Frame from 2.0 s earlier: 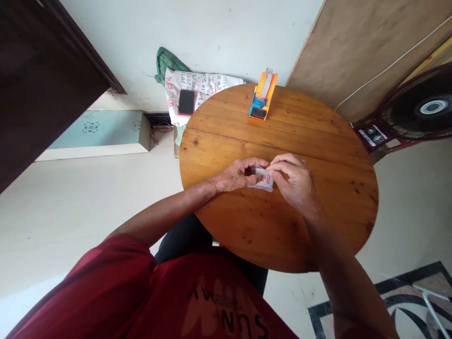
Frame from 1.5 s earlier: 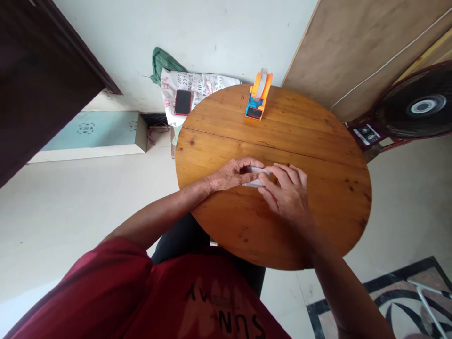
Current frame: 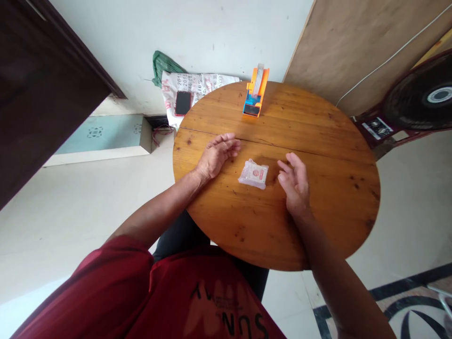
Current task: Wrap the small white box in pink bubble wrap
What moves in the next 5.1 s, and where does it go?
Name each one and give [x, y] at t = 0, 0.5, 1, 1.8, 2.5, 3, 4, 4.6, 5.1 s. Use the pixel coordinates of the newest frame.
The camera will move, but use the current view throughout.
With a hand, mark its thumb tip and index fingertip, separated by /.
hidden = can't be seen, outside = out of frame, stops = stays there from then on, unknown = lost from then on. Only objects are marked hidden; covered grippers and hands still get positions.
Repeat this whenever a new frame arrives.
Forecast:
left hand: [235, 141]/[235, 138] [248, 162]/[249, 149] [254, 186]/[265, 153] [253, 186]/[266, 165] [252, 185]/[263, 165] [252, 186]/[264, 165] [250, 185]/[262, 154] [243, 177]/[256, 147] [250, 171]/[259, 153]
right hand: [279, 176]/[291, 154] [261, 186]/[273, 158] [260, 185]/[270, 160] [259, 185]/[267, 162] [259, 185]/[268, 161] [260, 185]/[269, 161] [260, 185]/[269, 161] [281, 179]/[279, 170] [263, 173]/[258, 177]

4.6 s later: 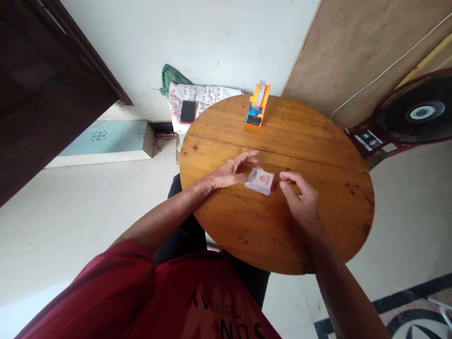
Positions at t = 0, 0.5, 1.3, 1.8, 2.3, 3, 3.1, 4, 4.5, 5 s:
small white box: [262, 180] [260, 180] [258, 179] [260, 179] [259, 179] [263, 186] [262, 187] [254, 198] [258, 191] [260, 190]
pink bubble wrap sheet: [260, 181] [258, 181] [257, 181] [259, 181] [258, 181] [265, 181] [266, 182] [269, 179] [267, 175] [268, 181]
left hand: [247, 180]/[259, 153] [254, 175]/[262, 158] [256, 178]/[263, 160] [257, 176]/[263, 164] [257, 177]/[263, 164] [259, 197]/[268, 160] [259, 198]/[269, 161] [260, 179]/[271, 161] [278, 163]/[278, 157] [285, 164]/[279, 159]
right hand: [283, 183]/[280, 175] [265, 177]/[261, 181] [265, 174]/[264, 178] [268, 176]/[267, 178] [266, 175]/[264, 178] [283, 167]/[278, 168] [288, 165]/[284, 167] [303, 140]/[297, 144] [297, 137]/[292, 142] [295, 152]/[297, 160]

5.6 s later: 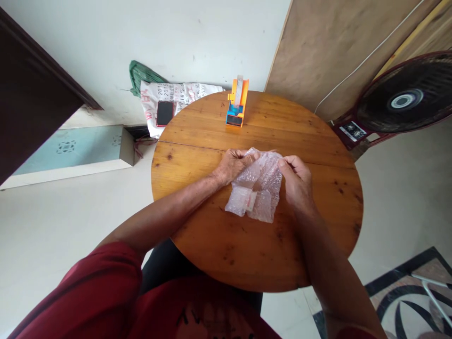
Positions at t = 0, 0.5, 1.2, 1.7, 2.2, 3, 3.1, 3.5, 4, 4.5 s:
small white box: [245, 200] [247, 193] [248, 194] [255, 184] stops
pink bubble wrap sheet: [256, 185] [260, 177] [264, 179] [262, 166] [264, 170] [258, 173] [252, 174] [250, 180] [248, 181] [251, 185]
left hand: [263, 155]/[255, 167] [254, 143]/[242, 150] [264, 168]/[251, 167] [239, 140]/[231, 147] [247, 152]/[246, 149] [229, 219]/[239, 223] [238, 236]/[245, 239] [256, 253]/[252, 253] [257, 225]/[255, 222] [259, 228]/[260, 219]
right hand: [280, 162]/[279, 169] [286, 159]/[288, 166] [286, 156]/[272, 157] [297, 155]/[294, 160] [293, 157]/[291, 159] [290, 159]/[288, 161] [289, 160]/[287, 161] [287, 163]/[288, 157] [286, 165]/[287, 157] [288, 167]/[282, 167]

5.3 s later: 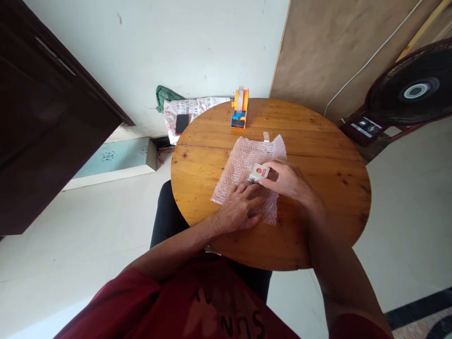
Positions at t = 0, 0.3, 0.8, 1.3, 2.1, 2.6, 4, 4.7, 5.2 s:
small white box: [259, 173] [276, 164] [314, 177] [314, 177] [314, 177] [314, 177] [314, 177] [311, 177] [228, 176]
pink bubble wrap sheet: [250, 175] [250, 175] [250, 175] [250, 175] [252, 179] [225, 173] stops
left hand: [260, 216]/[267, 199] [270, 224]/[269, 198] [270, 224]/[269, 199] [269, 224]/[269, 199] [248, 193]/[245, 165] [249, 193]/[242, 164] [248, 198]/[252, 181] [247, 203]/[252, 181] [247, 200]/[249, 176]
right hand: [261, 178]/[260, 172] [278, 168]/[278, 160] [316, 181]/[319, 170] [256, 175]/[248, 165] [263, 176]/[271, 159] [260, 186]/[259, 171] [269, 180]/[270, 168] [303, 175]/[312, 167] [230, 182]/[229, 159]

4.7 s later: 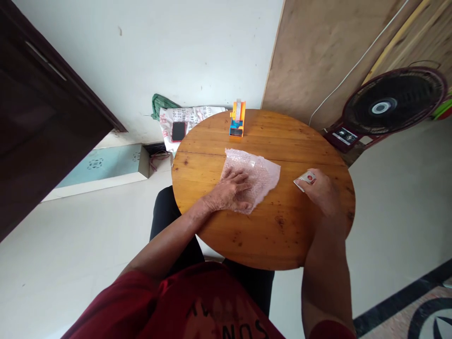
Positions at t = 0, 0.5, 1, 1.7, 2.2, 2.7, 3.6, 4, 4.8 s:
small white box: [305, 181] [244, 181] [215, 176] [251, 178] stops
left hand: [248, 207]/[252, 186] [249, 204]/[250, 182] [255, 202]/[254, 183] [235, 183]/[239, 182] [238, 183]/[239, 181] [237, 184]/[239, 182] [237, 183]/[240, 182] [237, 183]/[240, 182] [239, 208]/[244, 204]
right hand: [298, 179]/[305, 171] [245, 186]/[241, 166] [214, 169]/[215, 172] [249, 184]/[249, 168] [251, 185]/[250, 175] [253, 187]/[250, 173] [254, 187]/[250, 174] stops

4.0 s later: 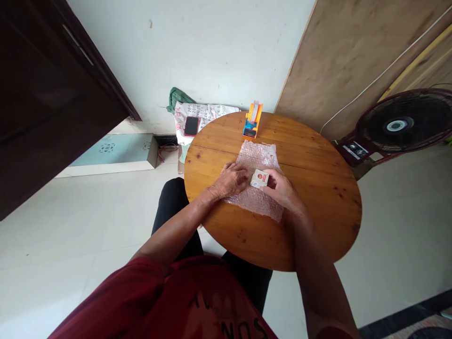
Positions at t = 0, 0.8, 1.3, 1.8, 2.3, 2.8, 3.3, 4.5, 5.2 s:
pink bubble wrap sheet: [256, 177] [256, 177] [263, 177] [267, 167] [268, 164] [267, 168] [265, 168] [264, 168] [258, 170]
left hand: [246, 182]/[249, 182] [246, 206]/[251, 203] [249, 201]/[248, 203] [260, 176]/[260, 174] [262, 177]/[259, 176] [261, 179]/[256, 179] [259, 179]/[256, 181] [256, 179]/[255, 173] [237, 175]/[229, 175]
right hand: [263, 188]/[260, 175] [265, 186]/[260, 173] [265, 187]/[259, 172] [274, 171]/[266, 165] [271, 177]/[269, 180] [270, 182]/[271, 186] [267, 181]/[268, 183] [261, 182]/[256, 185] [260, 182]/[257, 185]

